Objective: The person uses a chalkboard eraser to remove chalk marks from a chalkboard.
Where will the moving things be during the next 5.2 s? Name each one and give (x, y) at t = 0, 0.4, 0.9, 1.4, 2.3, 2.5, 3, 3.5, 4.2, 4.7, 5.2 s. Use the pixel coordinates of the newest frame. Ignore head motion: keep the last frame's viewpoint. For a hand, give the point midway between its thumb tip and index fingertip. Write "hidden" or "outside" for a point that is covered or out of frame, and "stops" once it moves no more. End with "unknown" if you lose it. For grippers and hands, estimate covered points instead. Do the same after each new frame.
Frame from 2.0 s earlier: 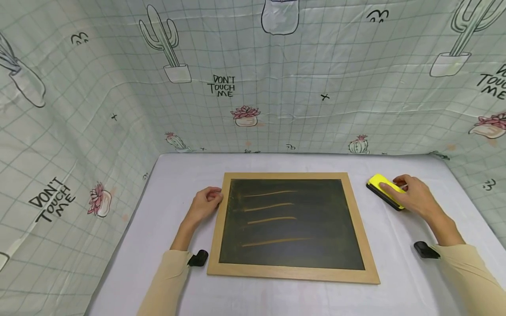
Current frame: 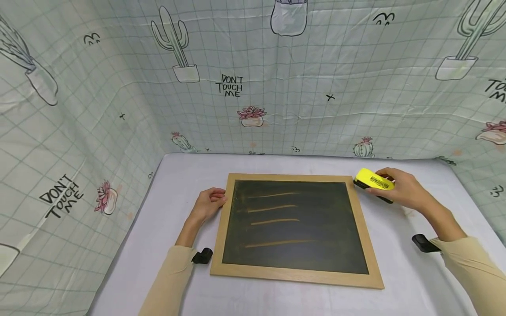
yellow chalkboard eraser: (375, 184) (361, 184) (346, 183) (333, 184) (317, 189) (315, 189) (309, 189) (303, 188) (293, 189) (283, 190) (270, 191)
right hand: (371, 182) (357, 183) (342, 183) (329, 185) (313, 189) (310, 190) (306, 191) (300, 190) (290, 190) (280, 191) (269, 193)

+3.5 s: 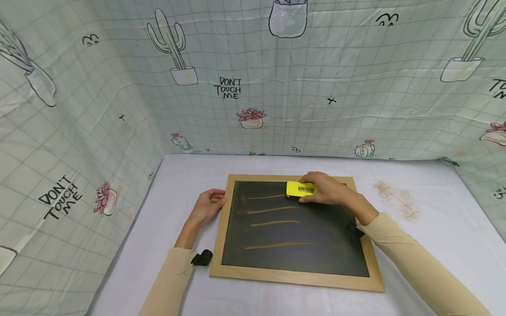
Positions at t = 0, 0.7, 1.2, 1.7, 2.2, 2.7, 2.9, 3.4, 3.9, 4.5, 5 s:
yellow chalkboard eraser: (303, 190) (293, 191) (282, 192) (270, 193) (257, 195) (249, 195) (249, 195) (261, 193) (276, 193) (291, 192) (304, 193)
right hand: (300, 192) (290, 192) (280, 193) (269, 195) (256, 197) (249, 197) (249, 196) (261, 195) (275, 194) (291, 193) (303, 195)

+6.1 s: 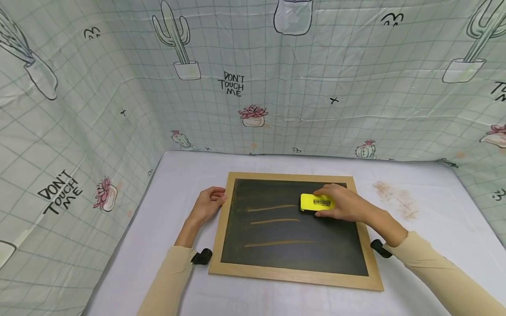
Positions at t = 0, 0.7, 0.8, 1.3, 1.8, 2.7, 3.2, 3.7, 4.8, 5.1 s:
yellow chalkboard eraser: (318, 204) (309, 204) (307, 204) (298, 204) (286, 204) (264, 204) (252, 206) (251, 206) (282, 204) (294, 204)
right hand: (315, 204) (306, 205) (304, 205) (297, 205) (285, 205) (264, 205) (252, 207) (251, 207) (282, 205) (293, 205)

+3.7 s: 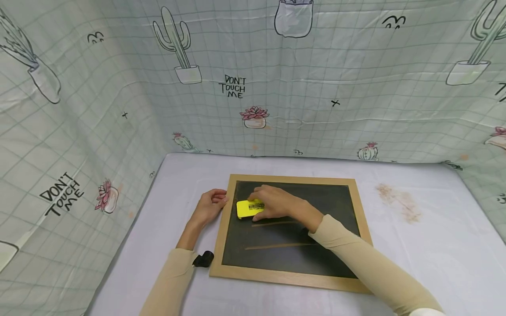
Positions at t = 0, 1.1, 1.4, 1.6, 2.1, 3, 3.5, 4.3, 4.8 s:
yellow chalkboard eraser: (252, 208) (283, 207) (294, 207) (301, 207) (314, 209) (323, 213) (322, 220) (313, 221) (303, 220)
right hand: (252, 209) (282, 207) (294, 208) (300, 208) (312, 210) (320, 214) (320, 221) (310, 222) (301, 221)

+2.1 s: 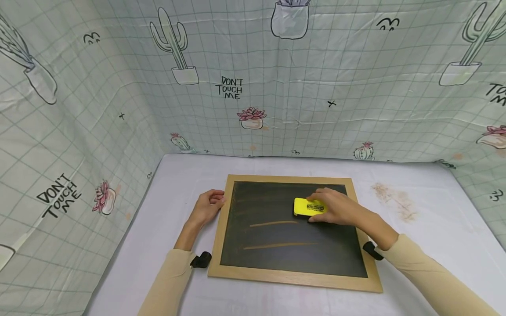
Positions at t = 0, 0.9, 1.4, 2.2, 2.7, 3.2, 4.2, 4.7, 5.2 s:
yellow chalkboard eraser: (311, 208) (320, 213) (319, 219) (310, 220) (301, 219) (290, 220) (265, 222) (253, 224) (256, 224)
right hand: (309, 210) (317, 213) (317, 220) (308, 221) (299, 221) (288, 221) (264, 223) (253, 226) (256, 226)

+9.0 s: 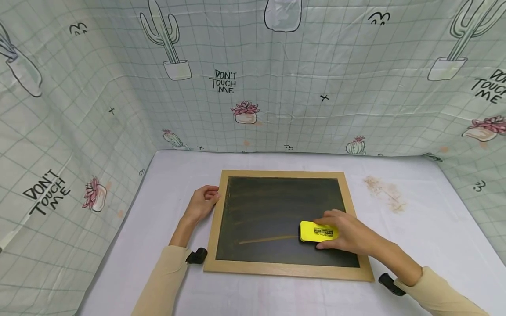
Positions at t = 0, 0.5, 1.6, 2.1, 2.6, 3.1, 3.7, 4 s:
yellow chalkboard eraser: (319, 233) (310, 232) (288, 234) (277, 236) (264, 237) (252, 239) (240, 241) (248, 241)
right hand: (315, 234) (308, 233) (286, 236) (276, 237) (263, 238) (251, 240) (241, 242) (249, 242)

